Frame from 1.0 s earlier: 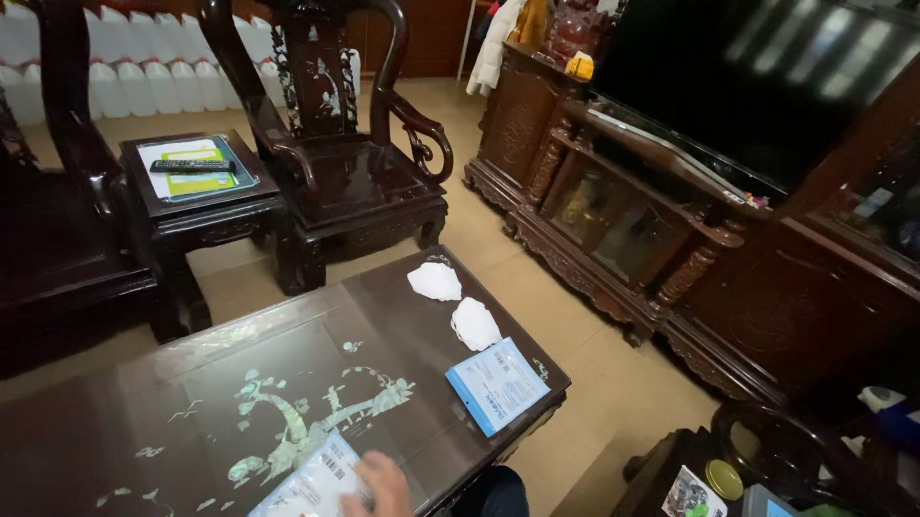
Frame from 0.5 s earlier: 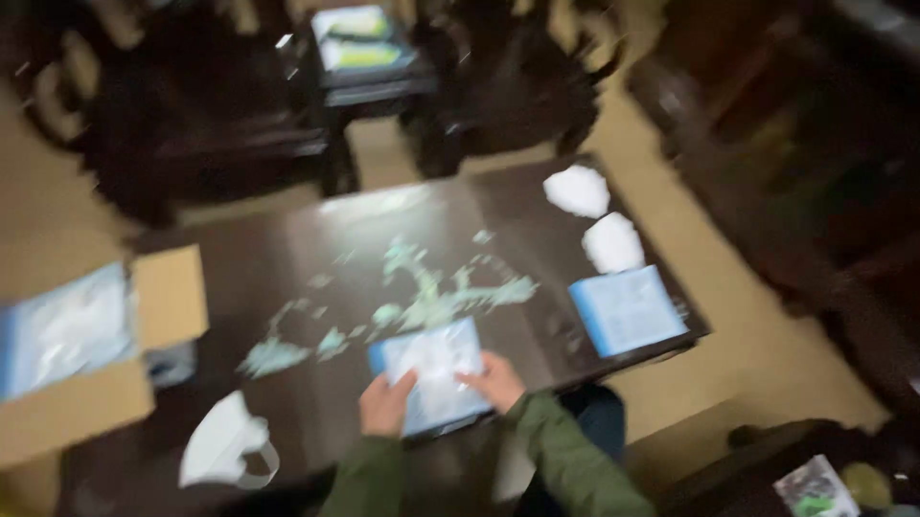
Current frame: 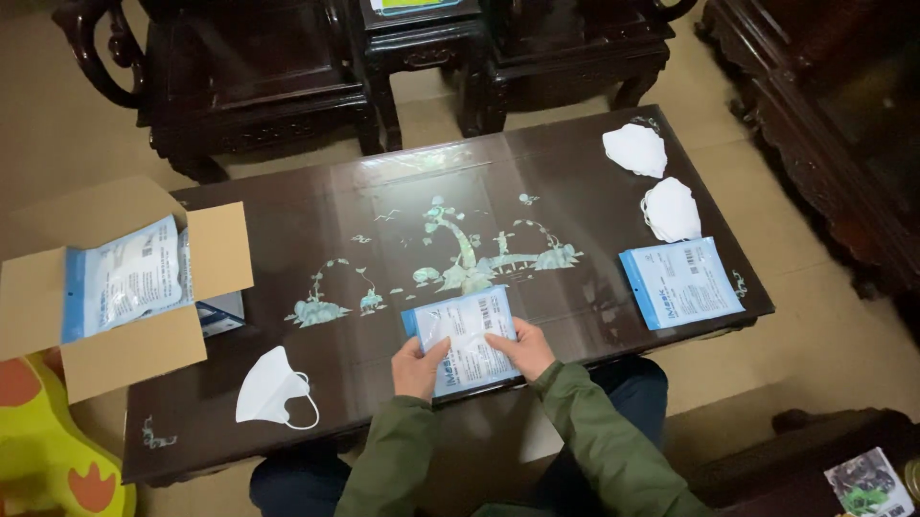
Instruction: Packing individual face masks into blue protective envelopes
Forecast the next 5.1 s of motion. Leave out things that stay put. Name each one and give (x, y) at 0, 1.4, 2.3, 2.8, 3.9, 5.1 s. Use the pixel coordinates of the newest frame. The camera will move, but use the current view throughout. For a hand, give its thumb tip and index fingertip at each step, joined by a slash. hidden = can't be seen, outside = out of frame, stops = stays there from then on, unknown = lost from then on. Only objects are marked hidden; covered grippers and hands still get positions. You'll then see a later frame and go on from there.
blue and white mask envelope: (463, 342) (504, 303) (538, 300) (538, 300) (538, 300) (509, 312)
white folded face mask: (270, 388) (270, 388) (266, 387) (308, 346) (437, 357) (470, 342)
left hand: (446, 349)/(437, 349) (420, 343)/(396, 321) (269, 395)/(224, 394) (330, 368)/(317, 369) (427, 363)/(429, 341) (474, 335)/(470, 332)
right hand: (480, 335)/(487, 326) (488, 325)/(491, 301) (454, 342)/(454, 315) (435, 338)/(443, 308) (458, 335)/(455, 322) (500, 330)/(504, 328)

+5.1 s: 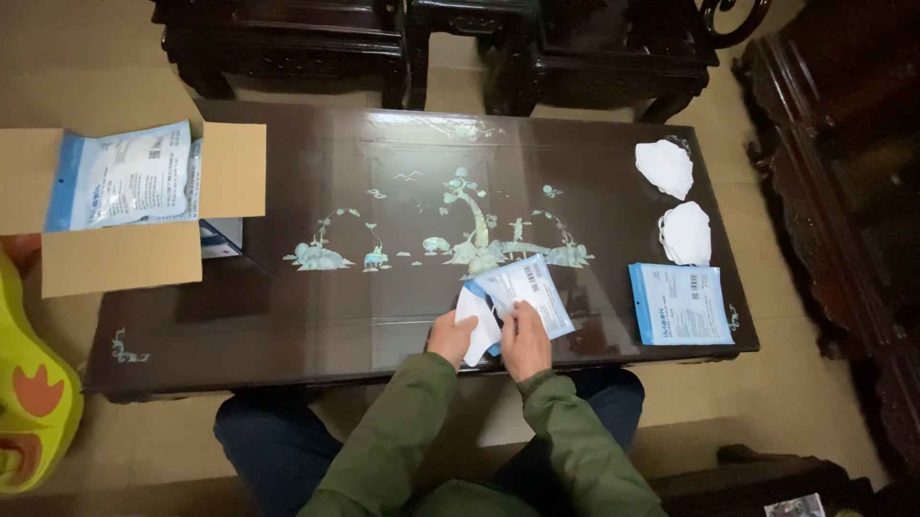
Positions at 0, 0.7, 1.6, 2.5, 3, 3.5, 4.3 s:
blue and white mask envelope: (520, 300) (509, 307) (470, 324) (449, 323) (456, 294) (336, 252) (102, 169)
left hand: (481, 316)/(476, 312) (483, 300)/(490, 319) (450, 322)/(442, 332) (434, 343)/(441, 320) unknown
right hand: (507, 316)/(511, 315) (490, 328)/(499, 329) (497, 332)/(502, 317) (470, 323)/(486, 302) (471, 314)/(484, 294) (487, 296)/(491, 291) (488, 309)/(503, 288)

